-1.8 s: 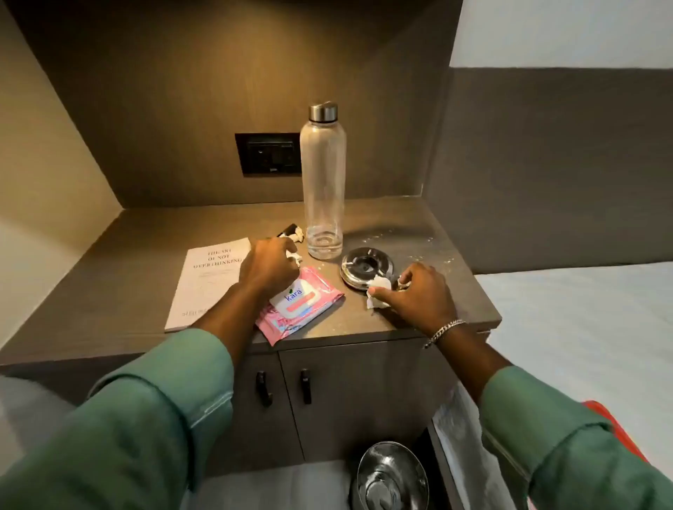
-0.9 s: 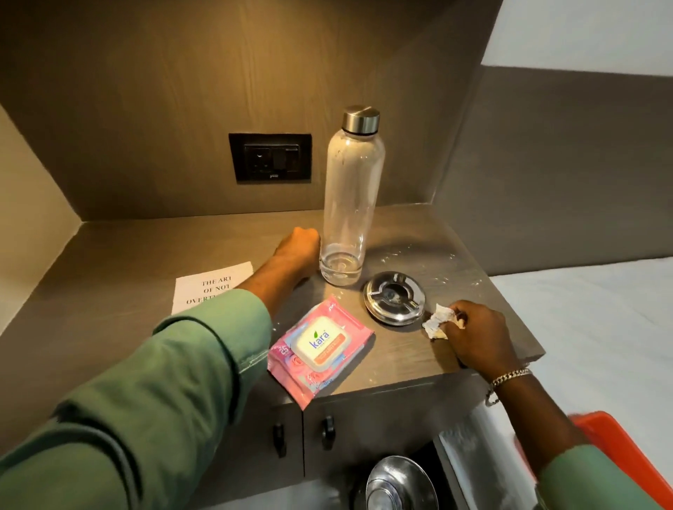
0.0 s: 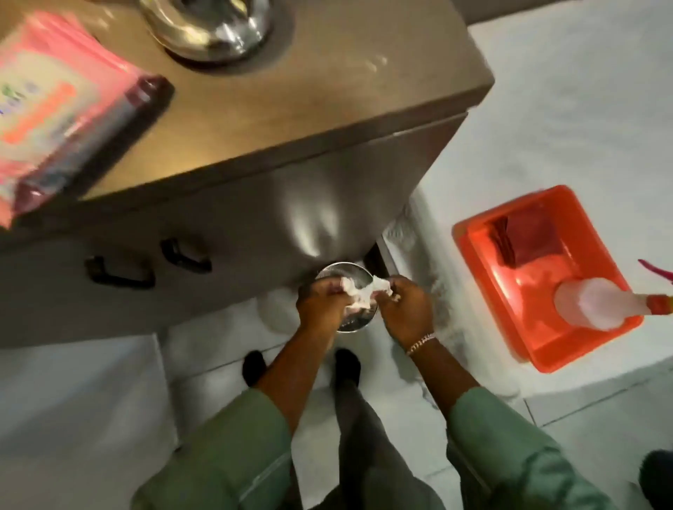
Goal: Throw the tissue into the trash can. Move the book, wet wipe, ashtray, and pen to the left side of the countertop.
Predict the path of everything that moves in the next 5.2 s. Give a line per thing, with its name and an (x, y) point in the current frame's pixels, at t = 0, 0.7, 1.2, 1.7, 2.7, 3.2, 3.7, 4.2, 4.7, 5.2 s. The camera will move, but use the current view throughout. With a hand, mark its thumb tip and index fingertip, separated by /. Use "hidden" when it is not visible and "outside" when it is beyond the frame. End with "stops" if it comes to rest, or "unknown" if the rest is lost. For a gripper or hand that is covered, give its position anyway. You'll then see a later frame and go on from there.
pink wet wipes pack: (58, 110) (58, 110) (58, 110) (58, 110) (56, 119) outside outside outside stops
round steel ashtray: (207, 19) (207, 19) (207, 19) (207, 19) (207, 19) (207, 19) (183, 11) (158, 3) (113, 62) outside
left hand: (358, 299)/(354, 287) (319, 307)/(319, 281) outside outside outside outside outside outside outside outside
right hand: (377, 294)/(378, 290) (372, 293)/(362, 273) outside outside (34, 47)/(51, 34) outside outside outside (95, 34)/(97, 11) outside

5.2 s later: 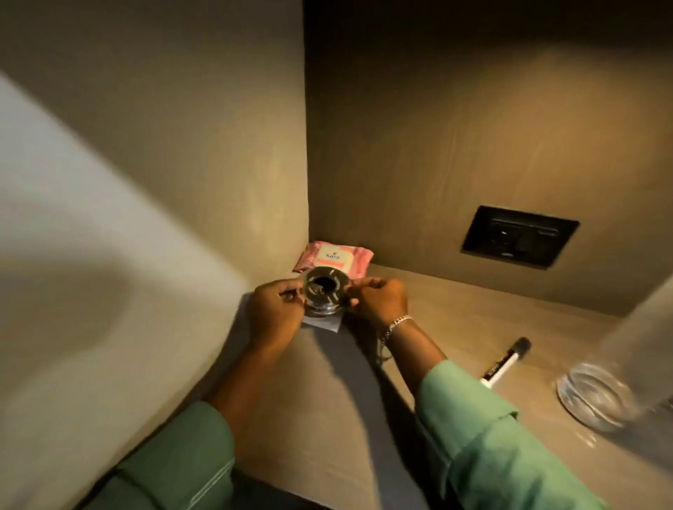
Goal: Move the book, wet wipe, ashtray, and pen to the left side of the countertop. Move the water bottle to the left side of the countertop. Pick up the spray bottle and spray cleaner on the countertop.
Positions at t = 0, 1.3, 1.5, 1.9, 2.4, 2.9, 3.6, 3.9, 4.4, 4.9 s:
round steel ashtray: (325, 290) (307, 291) stops
white marker pen with black cap: (506, 363) (351, 313) stops
clear water bottle with steel cap: (631, 363) (631, 363) (631, 363) outside (448, 226) (397, 219) stops
left hand: (299, 297)/(302, 284) (312, 362)/(289, 328) (366, 360)/(369, 333) (577, 372)/(589, 348) (408, 278)/(410, 253) (382, 286)/(374, 256) outside outside outside outside
right hand: (346, 293)/(348, 293) (352, 316)/(348, 317) (432, 358)/(431, 353) (623, 413)/(661, 380) (429, 283)/(449, 249) (420, 283)/(434, 260) unknown

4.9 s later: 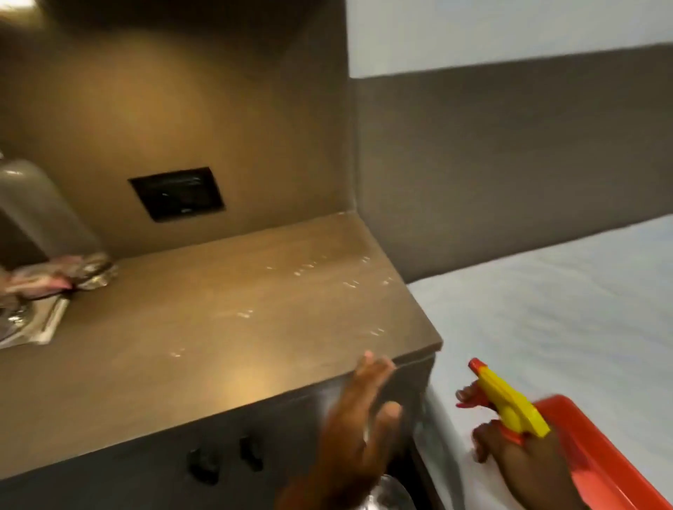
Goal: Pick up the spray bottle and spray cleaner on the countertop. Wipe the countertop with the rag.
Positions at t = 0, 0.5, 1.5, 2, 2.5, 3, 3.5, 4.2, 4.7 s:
spray bottle with yellow trigger head: (507, 426) (372, 443) outside outside stops
red cleaning rag: (547, 446) (547, 446) (552, 443) (547, 432) (282, 346) (165, 370) (199, 321) (269, 361) (383, 305)
left hand: (395, 404)/(392, 360) (238, 353)/(238, 317) (558, 459)/(545, 456) (566, 439)/(560, 427) (273, 367)/(271, 337) (89, 387)/(88, 363) (98, 363)/(90, 329) (189, 325)/(182, 293) (249, 305)/(236, 278)
right hand: (484, 440)/(470, 379) (381, 411)/(364, 364) outside (590, 426)/(598, 432) (309, 335)/(316, 315) (131, 380)/(156, 351) (168, 325)/(191, 307) (242, 371)/(257, 343) (366, 307)/(379, 296)

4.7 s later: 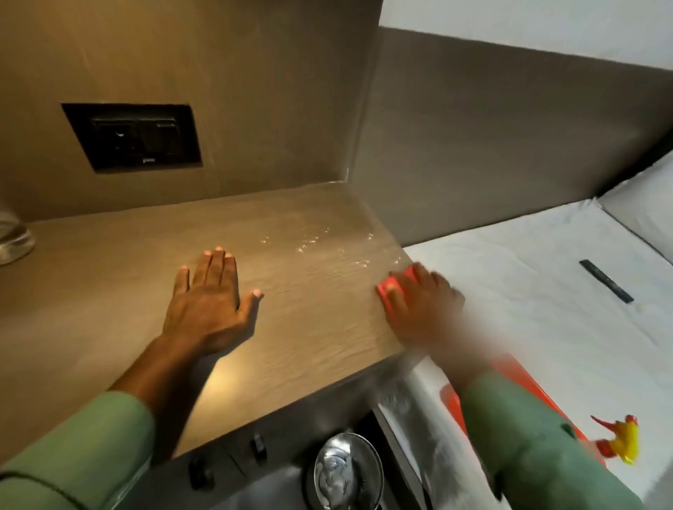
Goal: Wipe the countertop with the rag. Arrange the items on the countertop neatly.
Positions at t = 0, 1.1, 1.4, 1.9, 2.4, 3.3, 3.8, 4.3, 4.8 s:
red cleaning rag: (397, 286) (281, 259) (315, 232) (345, 264) (385, 321) (502, 386) hidden hidden hidden
left hand: (257, 290)/(227, 253) (232, 260)/(197, 231) (195, 275)/(152, 248) (184, 282)/(152, 250) (302, 292)/(297, 300) (502, 386)/(492, 373) (541, 333)/(545, 319) (235, 224)/(232, 198) outside
right hand: (388, 289)/(394, 276) (271, 261)/(268, 238) (300, 221)/(306, 212) (331, 254)/(337, 239) (379, 311)/(373, 287) (511, 390)/(523, 396) (522, 340)/(517, 331) (335, 166)/(280, 188) outside

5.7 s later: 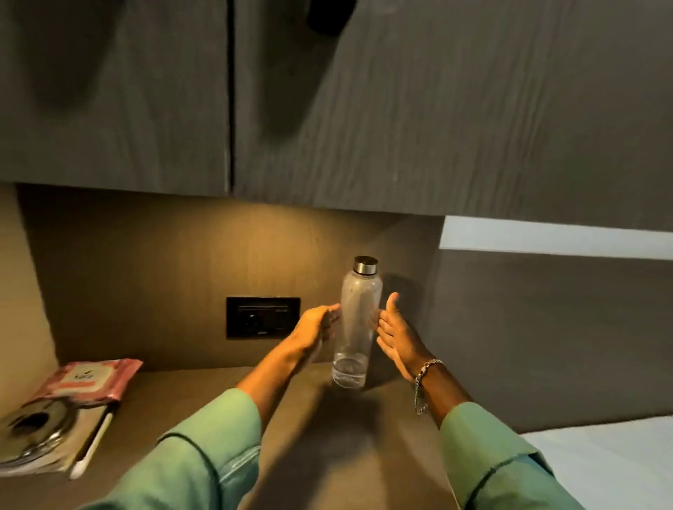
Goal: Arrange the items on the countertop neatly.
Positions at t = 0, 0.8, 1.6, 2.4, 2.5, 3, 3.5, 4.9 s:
round steel ashtray: (32, 429) (32, 429) (26, 426) (316, 380) (322, 375) (317, 374) (306, 377) (292, 378)
white marker pen with black cap: (94, 442) (94, 442) (94, 442) (94, 442) (94, 442) (94, 442) (94, 442) (247, 382)
clear water bottle with steel cap: (356, 324) (390, 321) stops
left hand: (335, 316)/(350, 312) (307, 356)/(309, 344) (1, 435)/(0, 440) (294, 379)/(300, 368) (302, 383)/(315, 370) (295, 394)/(314, 374) (266, 386)/(275, 380) (64, 400)/(74, 374)
right hand: (392, 296)/(370, 305) (392, 359)/(371, 364) (50, 430)/(28, 436) (328, 398)/(333, 376) (333, 398)/(340, 375) (334, 392)/(342, 371) (316, 382)/(323, 362) (218, 402)/(238, 389)

